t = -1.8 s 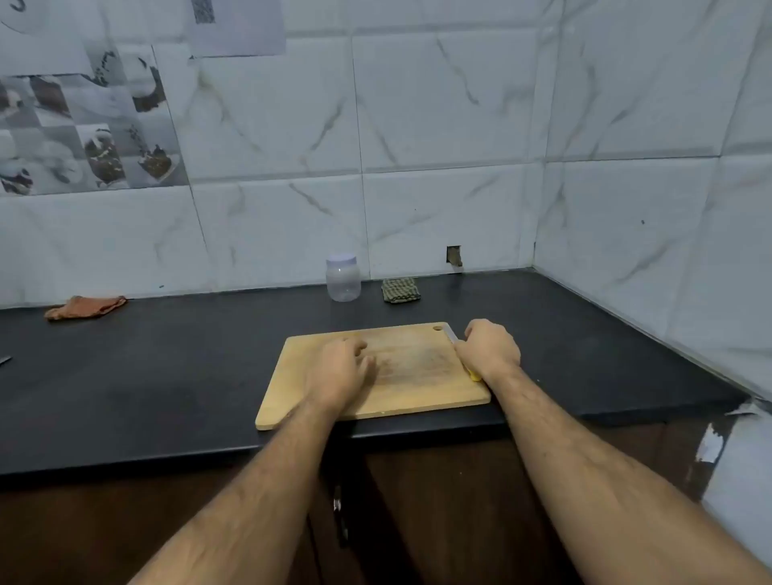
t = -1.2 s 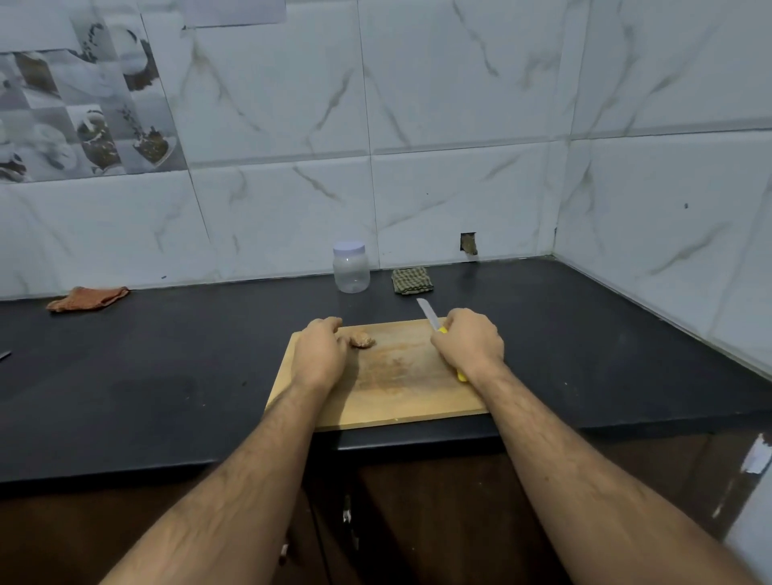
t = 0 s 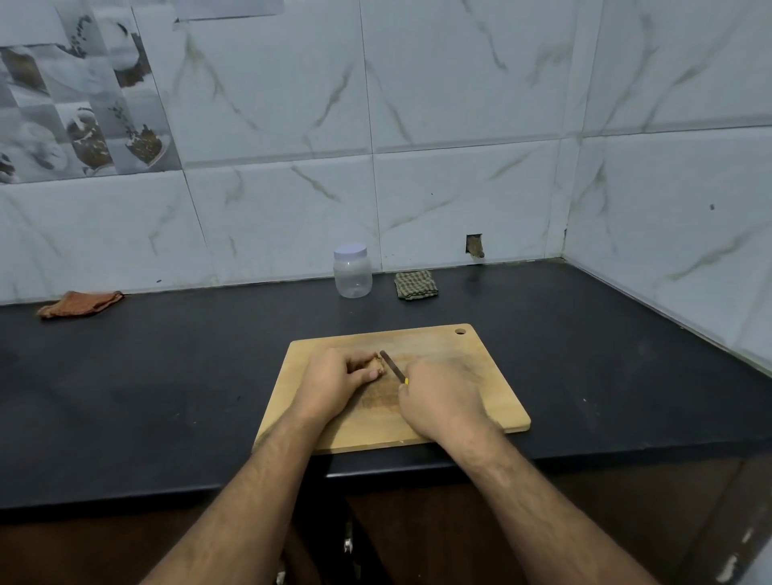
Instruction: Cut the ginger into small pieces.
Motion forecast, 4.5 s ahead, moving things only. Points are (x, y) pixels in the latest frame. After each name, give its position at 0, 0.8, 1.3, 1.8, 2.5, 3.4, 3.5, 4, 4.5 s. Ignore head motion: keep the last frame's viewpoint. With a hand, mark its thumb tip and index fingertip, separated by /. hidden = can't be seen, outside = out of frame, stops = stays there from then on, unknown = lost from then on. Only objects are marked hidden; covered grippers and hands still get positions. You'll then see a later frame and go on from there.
yellow-handled knife: (404, 380) (393, 381) (389, 379) (391, 381) (415, 381) (418, 390) (412, 381) (388, 378) (381, 372)
left hand: (380, 372)/(388, 360) (377, 371)/(374, 375) (377, 370)/(373, 369) (377, 370)/(377, 371) (365, 356)/(377, 359) (370, 373)/(370, 349) (372, 373)/(371, 349) stops
right hand: (407, 378)/(405, 384) (401, 384)/(396, 380) (401, 386)/(393, 382) (404, 391)/(396, 388) (421, 391)/(418, 394) (421, 387)/(413, 378) (416, 381)/(415, 380) (394, 380)/(393, 379) (390, 378)/(388, 379)

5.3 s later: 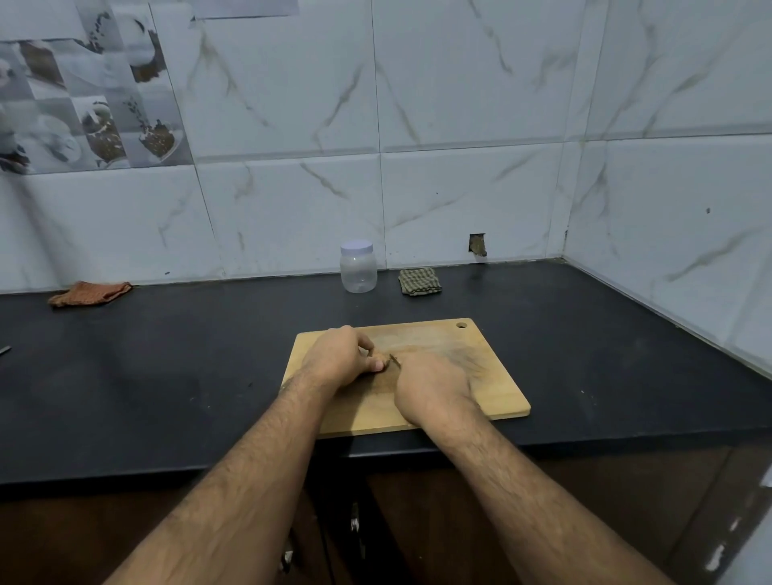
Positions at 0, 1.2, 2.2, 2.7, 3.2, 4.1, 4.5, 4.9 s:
yellow-handled knife: (399, 368) (400, 373) (416, 374) (431, 368) (431, 376) (453, 367) (465, 376) (441, 390)
small ginger trimmings: hidden hidden (406, 362) (409, 364) (426, 353) (460, 351) stops
left hand: (384, 363)/(371, 347) (386, 360)/(376, 350) (376, 354)/(364, 351) (374, 352)/(363, 363) stops
right hand: (413, 377)/(408, 370) (404, 378)/(400, 379) (427, 384)/(423, 383) (440, 367)/(438, 369) (441, 373)/(435, 370) (466, 366)/(460, 364) (477, 377)/(466, 374) (452, 389)/(436, 383)

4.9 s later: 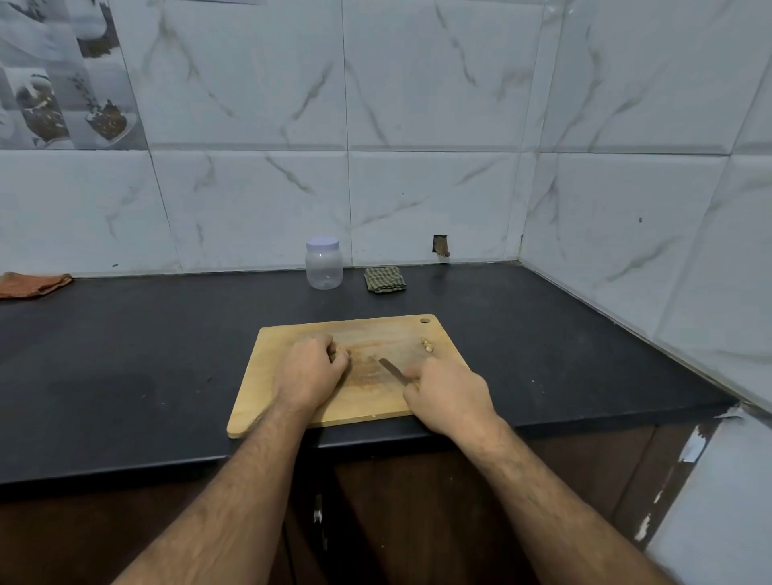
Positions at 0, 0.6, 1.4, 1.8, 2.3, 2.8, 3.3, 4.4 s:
yellow-handled knife: (405, 381) (431, 362) (380, 368) (371, 359) (353, 359) (352, 362) (347, 360) (382, 363)
piece of ginger root: (334, 351) (334, 350) (339, 355) (347, 353) (338, 353) (337, 355) (336, 355) (353, 356)
left hand: (343, 346)/(332, 358) (342, 348)/(330, 361) (311, 348)/(337, 341) (334, 349)/(335, 344) (332, 349)/(337, 350) (331, 347)/(336, 346) (331, 349)/(337, 348) (301, 335)/(304, 334)
right hand: (415, 380)/(400, 374) (438, 358)/(428, 355) (381, 375)/(375, 380) (375, 360)/(371, 357) (361, 363)/(359, 364) (363, 371)/(357, 371) (358, 366)/(353, 371) (389, 365)/(386, 370)

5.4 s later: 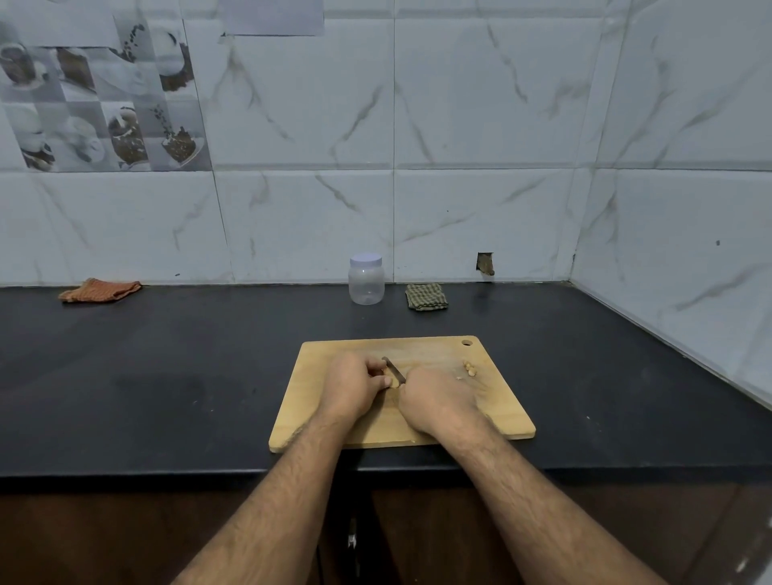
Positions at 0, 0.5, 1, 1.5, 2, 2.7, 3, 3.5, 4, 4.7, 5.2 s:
yellow-handled knife: (404, 381) (402, 379) (406, 378) (405, 381) (399, 379) (406, 384) (403, 384) (397, 377) (416, 396) (402, 386) (400, 384)
left hand: (388, 377)/(387, 365) (388, 376)/(386, 359) (388, 375)/(388, 361) (387, 375)/(382, 356) (388, 377)/(388, 365) (386, 376)/(387, 370) (387, 377)/(391, 378) (387, 377)/(394, 380) (385, 375)/(386, 367) (385, 377)/(384, 363) (385, 377)/(387, 369)
right hand: (413, 383)/(411, 387) (408, 381)/(409, 385) (411, 380)/(411, 386) (411, 382)/(409, 391) (408, 387)/(403, 390) (414, 389)/(412, 397) (415, 393)/(411, 397) (411, 400)/(407, 402) (424, 408)/(423, 412) (409, 392)/(409, 401) (406, 388)/(406, 399)

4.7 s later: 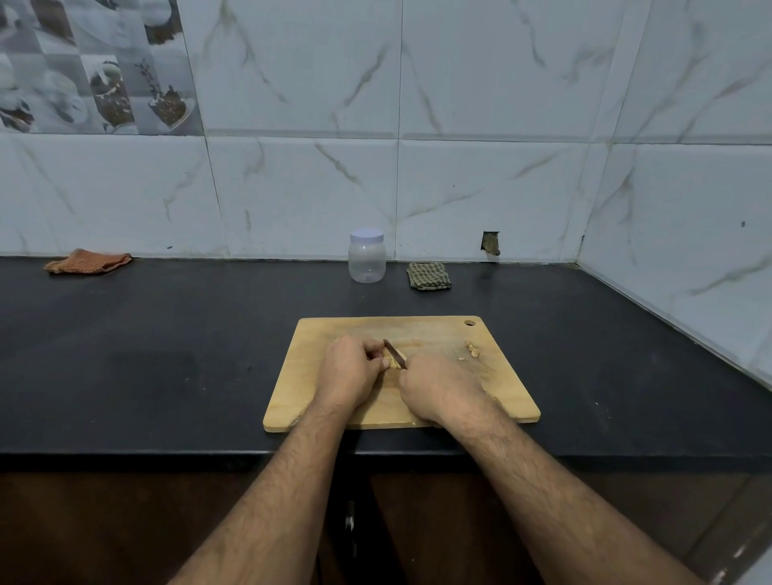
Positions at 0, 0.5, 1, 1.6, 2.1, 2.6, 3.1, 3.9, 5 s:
yellow-handled knife: (404, 367) (402, 365) (396, 363) (419, 387) (421, 388) (401, 368) (399, 364) (416, 387) (400, 365)
left hand: (386, 357)/(386, 343) (386, 358)/(388, 349) (385, 356)/(389, 351) (388, 356)/(394, 353) (388, 356)/(393, 356) (386, 359)/(393, 358) (385, 360)/(391, 360) (387, 355)/(383, 339) (385, 357)/(386, 350)
right hand: (411, 374)/(410, 383) (408, 369)/(408, 381) (416, 387)/(411, 386) (433, 404)/(428, 401) (433, 402)/(429, 402) (412, 377)/(409, 387) (408, 373)/(405, 381) (432, 404)/(425, 406) (413, 375)/(410, 385)

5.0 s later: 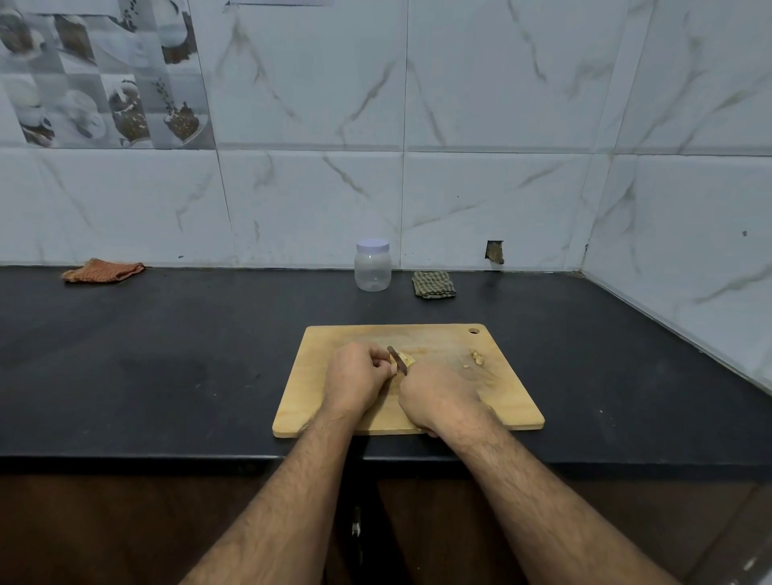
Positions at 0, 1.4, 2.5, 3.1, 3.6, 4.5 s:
yellow-handled knife: (405, 373) (399, 368) (418, 386) (424, 377) (420, 371) (440, 369)
left hand: (390, 365)/(392, 358) (388, 364)/(393, 359) (391, 362)/(391, 358) (387, 362)/(391, 356) (363, 348)/(361, 331) (408, 361)/(411, 361)
right hand: (418, 382)/(416, 392) (419, 395)/(413, 399) (433, 404)/(427, 401) (432, 385)/(430, 401) (426, 375)/(426, 386) (445, 378)/(445, 395)

